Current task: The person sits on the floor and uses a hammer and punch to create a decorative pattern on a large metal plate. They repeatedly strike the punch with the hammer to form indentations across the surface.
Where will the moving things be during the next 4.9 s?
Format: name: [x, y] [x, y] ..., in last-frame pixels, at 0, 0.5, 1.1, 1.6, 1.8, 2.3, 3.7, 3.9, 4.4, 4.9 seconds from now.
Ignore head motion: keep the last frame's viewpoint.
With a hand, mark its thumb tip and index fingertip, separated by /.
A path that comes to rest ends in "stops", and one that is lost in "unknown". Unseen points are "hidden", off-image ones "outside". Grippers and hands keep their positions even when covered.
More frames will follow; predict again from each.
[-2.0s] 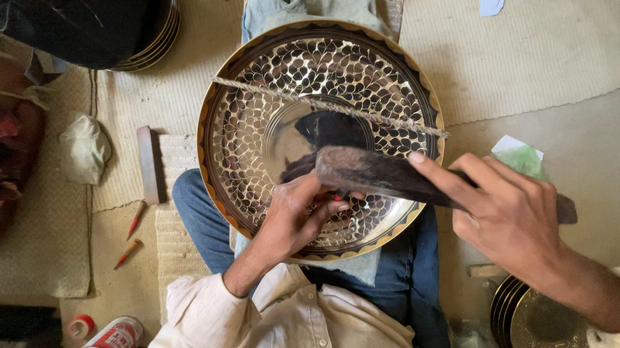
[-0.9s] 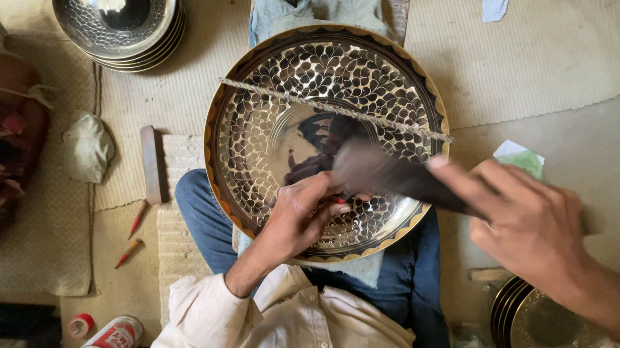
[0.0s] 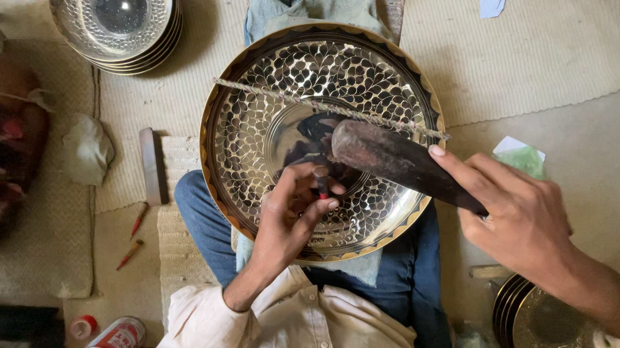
dark wooden mallet stick: [441, 178] [498, 142] [430, 171] [432, 183] [435, 180] [449, 189] [526, 122] [433, 185] [423, 173] [432, 184]
metal punch with red band: [323, 188] [333, 196] [335, 196] [337, 197] [337, 197] [332, 200] [330, 206] stops
left hand: [327, 202]/[323, 174] [333, 206]/[338, 182] [334, 207]/[341, 184] [334, 208]/[342, 183] [334, 209]/[340, 184] [335, 209]/[339, 184] [334, 219]/[331, 190] [333, 217]/[331, 191] [334, 217]/[334, 187] [333, 219]/[336, 189]
right hand: [468, 196]/[437, 149] [452, 188]/[451, 172] [443, 190]/[444, 135] [458, 199]/[436, 149] [459, 202]/[441, 144] [468, 196]/[425, 158] [449, 185]/[468, 144] [451, 196]/[408, 159] [453, 199]/[423, 140] [459, 198]/[423, 148]

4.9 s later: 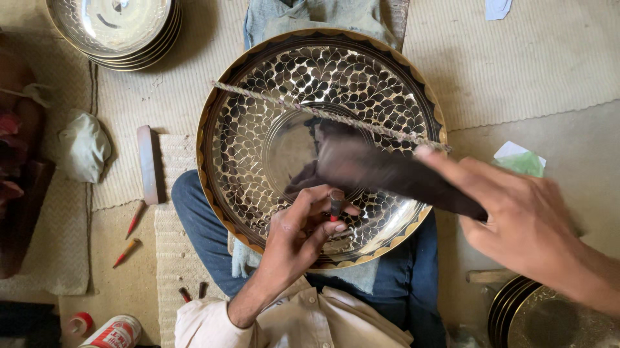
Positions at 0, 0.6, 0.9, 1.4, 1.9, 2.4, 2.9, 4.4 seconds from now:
dark wooden mallet stick: [436, 190] [434, 187] [454, 196] [454, 196] [520, 122] [433, 179] [456, 191] [438, 176]
metal punch with red band: [335, 209] [335, 209] [333, 212] [332, 209] [336, 205] [331, 201] [333, 207] [317, 200]
left hand: [334, 223]/[339, 193] [337, 223]/[340, 193] [334, 222]/[337, 197] [337, 218]/[336, 192] [338, 217]/[339, 194] [338, 213]/[334, 189] [340, 214]/[339, 188] [327, 214]/[320, 184]
right hand: [463, 205]/[429, 153] [469, 204]/[439, 157] [480, 204]/[418, 169] [484, 205]/[416, 167] [458, 193]/[460, 164] [458, 203]/[436, 141] [478, 196]/[413, 163] [452, 214]/[467, 157]

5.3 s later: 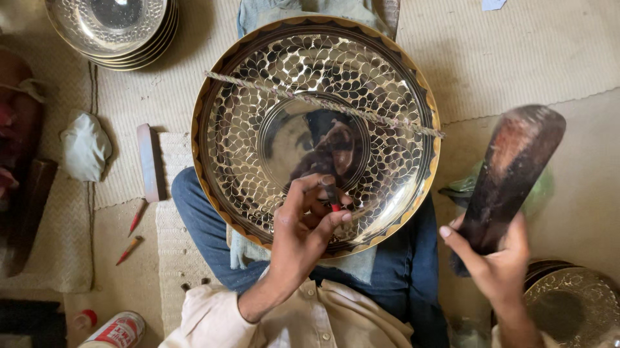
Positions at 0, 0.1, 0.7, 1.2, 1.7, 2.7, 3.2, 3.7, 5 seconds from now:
dark wooden mallet stick: [504, 184] [497, 173] [509, 105] [434, 171] [433, 170] [427, 162] [460, 179] [441, 175] [535, 222]
metal punch with red band: [333, 198] [332, 200] [337, 201] [330, 198] [334, 199] [337, 199] [339, 204] [325, 200] [239, 208]
left hand: [343, 211]/[329, 179] [343, 213]/[329, 181] [343, 215]/[334, 185] [343, 214]/[330, 183] [342, 213]/[332, 186] [342, 211]/[335, 184] [344, 210]/[338, 188] [337, 212]/[329, 183] [262, 219]/[230, 195]
right hand: [449, 231]/[481, 204] [454, 223]/[484, 191] [453, 197]/[468, 132] [462, 196]/[425, 135] [458, 195]/[422, 124] [469, 199]/[418, 134] [479, 187]/[405, 152] [468, 192]/[426, 135] [429, 212]/[477, 193]

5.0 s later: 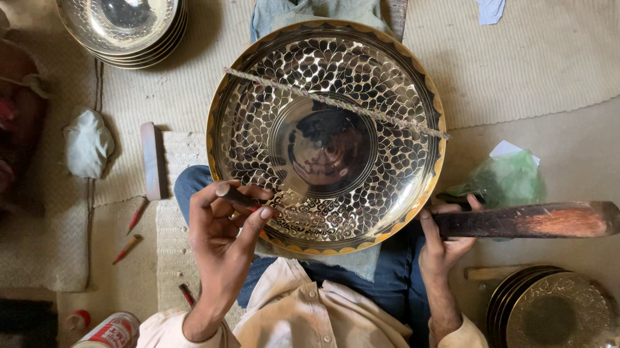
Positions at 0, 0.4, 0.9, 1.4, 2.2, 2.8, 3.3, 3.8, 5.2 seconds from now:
dark wooden mallet stick: [523, 221] [519, 221] [524, 229] [514, 265] [526, 335] [474, 278] [452, 265] [501, 252] [516, 293]
metal punch with red band: [241, 199] [247, 196] [320, 202] [369, 238] [367, 249] [370, 242] [370, 239] [372, 239] [323, 161]
left hand: [263, 211]/[233, 185] [268, 207]/[240, 180] [322, 216]/[337, 188] [353, 251]/[391, 233] [351, 258]/[391, 255] [354, 254]/[393, 245] [352, 253]/[389, 241] [352, 249]/[391, 242] [323, 176]/[334, 145]
right hand: [424, 213]/[469, 195] [420, 213]/[466, 194] [425, 218]/[475, 197] [441, 270]/[484, 252] [462, 299]/[478, 305] [448, 292]/[453, 290] [456, 288]/[492, 262] [462, 288]/[493, 246] [434, 264]/[502, 252]

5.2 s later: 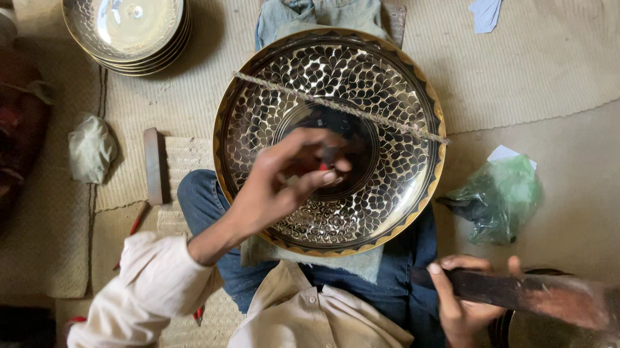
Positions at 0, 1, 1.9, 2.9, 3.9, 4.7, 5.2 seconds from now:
dark wooden mallet stick: [518, 293] [481, 222] [495, 157] [500, 185] [464, 225] [489, 254] [443, 231]
metal punch with red band: [326, 160] [249, 203] [274, 203] [304, 187] [335, 193] [344, 208] [343, 202]
left hand: [326, 176]/[338, 144] [268, 209]/[244, 190] [280, 193]/[272, 184] [306, 206]/[310, 174] [324, 209]/[350, 181] [320, 211]/[362, 199] [322, 207]/[356, 191]
right hand: [436, 267]/[502, 253] [417, 237]/[451, 211] [424, 201]/[455, 179] [425, 216]/[459, 195] [413, 245]/[443, 231] [438, 261]/[496, 247] [428, 259]/[474, 223]

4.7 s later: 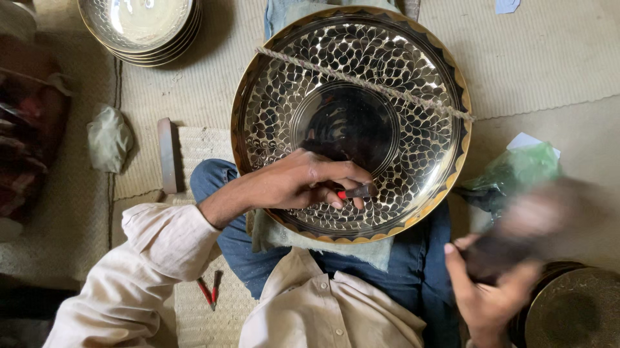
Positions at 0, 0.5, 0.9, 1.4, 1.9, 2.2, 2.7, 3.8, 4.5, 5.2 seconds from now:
dark wooden mallet stick: [509, 242] [459, 217] [473, 206] [439, 204] [425, 209] [455, 199] [432, 207] [418, 187] [436, 165] [423, 182]
metal punch with red band: [355, 192] [354, 186] [355, 189] [356, 189] [353, 192] [357, 191] [355, 189] [335, 174] stops
left hand: [330, 196]/[374, 183] [332, 192]/[367, 174] [335, 193]/[370, 182] [332, 196]/[370, 180] [331, 195]/[371, 182] [330, 196]/[374, 181] [324, 196]/[369, 181] [324, 189]/[342, 157] [328, 184]/[339, 155] [329, 184]/[344, 153]
right hand: [453, 249]/[516, 233] [442, 246]/[492, 208] [443, 240]/[472, 197] [442, 237]/[467, 187] [446, 238]/[467, 187] [449, 234]/[465, 187] [443, 242]/[461, 196] [454, 224]/[445, 181] [454, 210]/[468, 143] [456, 209]/[446, 156]

